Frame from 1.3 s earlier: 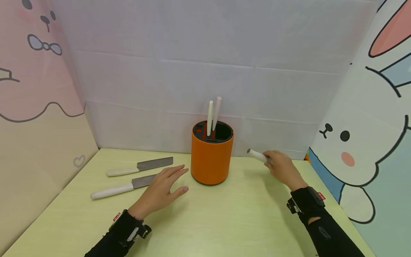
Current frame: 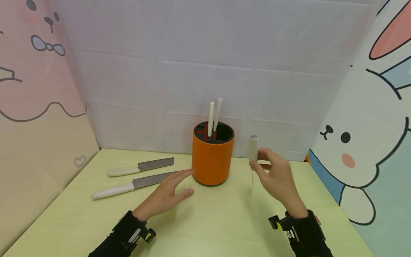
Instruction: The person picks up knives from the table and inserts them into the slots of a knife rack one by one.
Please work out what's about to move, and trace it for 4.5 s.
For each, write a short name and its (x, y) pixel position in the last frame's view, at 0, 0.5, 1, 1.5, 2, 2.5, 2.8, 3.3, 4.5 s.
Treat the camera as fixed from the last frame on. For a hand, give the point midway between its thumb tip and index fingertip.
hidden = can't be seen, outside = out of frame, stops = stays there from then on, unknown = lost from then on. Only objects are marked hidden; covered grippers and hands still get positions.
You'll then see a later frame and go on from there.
white-handled kitchen knife: (252, 165) (240, 165) (227, 166) (222, 170) (221, 171) stops
left hand: (192, 181) (192, 181) (192, 181) (192, 180) (194, 178) (206, 154) (219, 142) (226, 141) (225, 146)
right hand: (250, 159) (240, 157) (226, 157) (221, 161) stops

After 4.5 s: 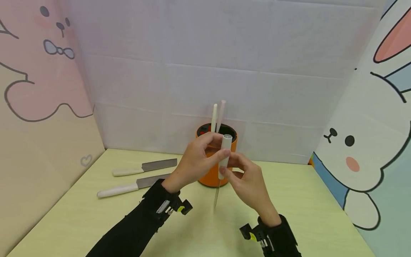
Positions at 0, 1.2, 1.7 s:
white-handled kitchen knife: (222, 173) (224, 142) (224, 121)
left hand: (228, 148) (230, 111) (231, 87)
right hand: (221, 163) (238, 162) (239, 163)

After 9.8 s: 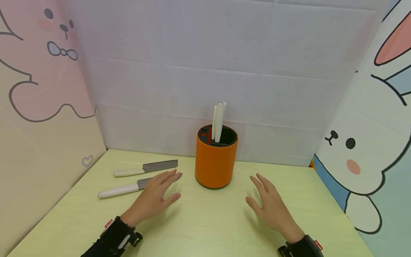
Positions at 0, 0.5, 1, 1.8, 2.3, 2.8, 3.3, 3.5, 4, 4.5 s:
large white-handled chef's knife: (139, 185) (139, 185) (139, 185) (140, 184) (141, 187) (151, 194) (176, 198) (188, 199) (208, 201) (221, 204)
left hand: (179, 185) (162, 181) (139, 187) (129, 192) (129, 193) (139, 201) (163, 202) (176, 203) (195, 204) (209, 206)
right hand: (248, 188) (248, 188) (248, 188) (248, 189) (248, 189) (249, 191) (245, 192) (242, 190) (237, 190) (238, 191)

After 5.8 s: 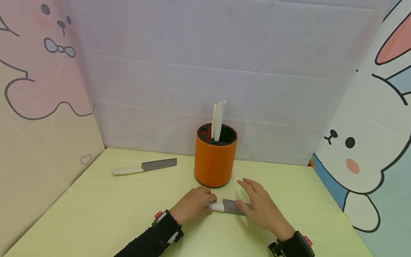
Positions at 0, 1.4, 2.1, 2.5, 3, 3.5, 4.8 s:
large white-handled chef's knife: (225, 206) (228, 207) (228, 207) (228, 206) (228, 207) (229, 197) (228, 175)
left hand: (213, 207) (188, 178) (184, 173) (183, 173) (183, 172) (184, 173) (186, 175)

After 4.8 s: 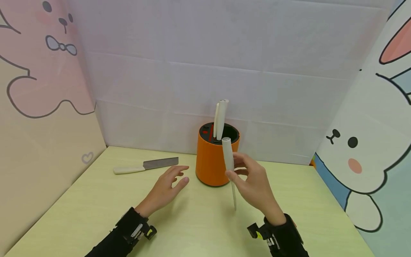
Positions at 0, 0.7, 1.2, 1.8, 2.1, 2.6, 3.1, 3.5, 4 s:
large white-handled chef's knife: (231, 174) (228, 175) (228, 175) (227, 175) (228, 175) (228, 175) (228, 174) (220, 156) (216, 121)
left hand: (188, 174) (189, 175) (196, 172) (226, 144) (232, 144) (234, 149) (232, 147) (225, 126) (222, 89)
right hand: (227, 164) (228, 163) (228, 163) (227, 164) (227, 164) (227, 164) (228, 162) (242, 156) (247, 158)

